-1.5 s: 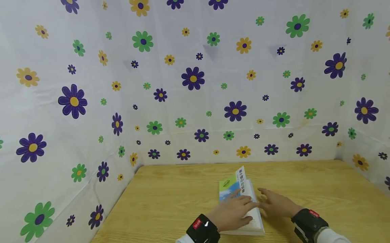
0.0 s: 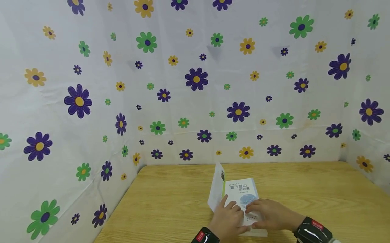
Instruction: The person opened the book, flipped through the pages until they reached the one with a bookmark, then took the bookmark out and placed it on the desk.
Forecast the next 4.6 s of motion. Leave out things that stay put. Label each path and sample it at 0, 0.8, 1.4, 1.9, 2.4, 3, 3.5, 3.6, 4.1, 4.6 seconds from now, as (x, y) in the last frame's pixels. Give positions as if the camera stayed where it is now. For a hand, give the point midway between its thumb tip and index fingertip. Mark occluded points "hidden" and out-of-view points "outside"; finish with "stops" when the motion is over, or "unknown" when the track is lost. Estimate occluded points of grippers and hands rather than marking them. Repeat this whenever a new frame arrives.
left hand: (235, 215) (216, 195) (219, 211) (231, 213) (221, 199) (217, 207) (220, 210) (223, 211) (228, 205) (219, 189)
right hand: (238, 214) (238, 209) (243, 218) (243, 210) (239, 197) (240, 217) (242, 218) (241, 217) (236, 202) (238, 216)

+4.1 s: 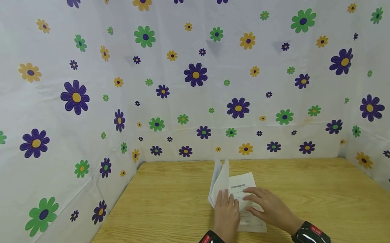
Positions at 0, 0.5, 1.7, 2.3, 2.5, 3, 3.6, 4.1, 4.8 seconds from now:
cream paper bookmark: hidden hidden hidden hidden (232, 196) (232, 197) (236, 200) (252, 200) (257, 202)
left hand: (228, 201) (218, 185) (230, 206) (222, 194) (221, 200) (221, 205) stops
right hand: (235, 198) (238, 212) (237, 205) (235, 194) (229, 200) (226, 205) (231, 207) (248, 194) (249, 195)

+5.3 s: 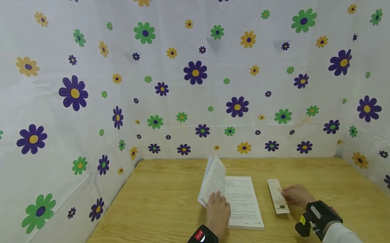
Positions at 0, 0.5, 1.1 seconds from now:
cream paper bookmark: (278, 196) (287, 200) hidden
right hand: (270, 188) (279, 192) unknown

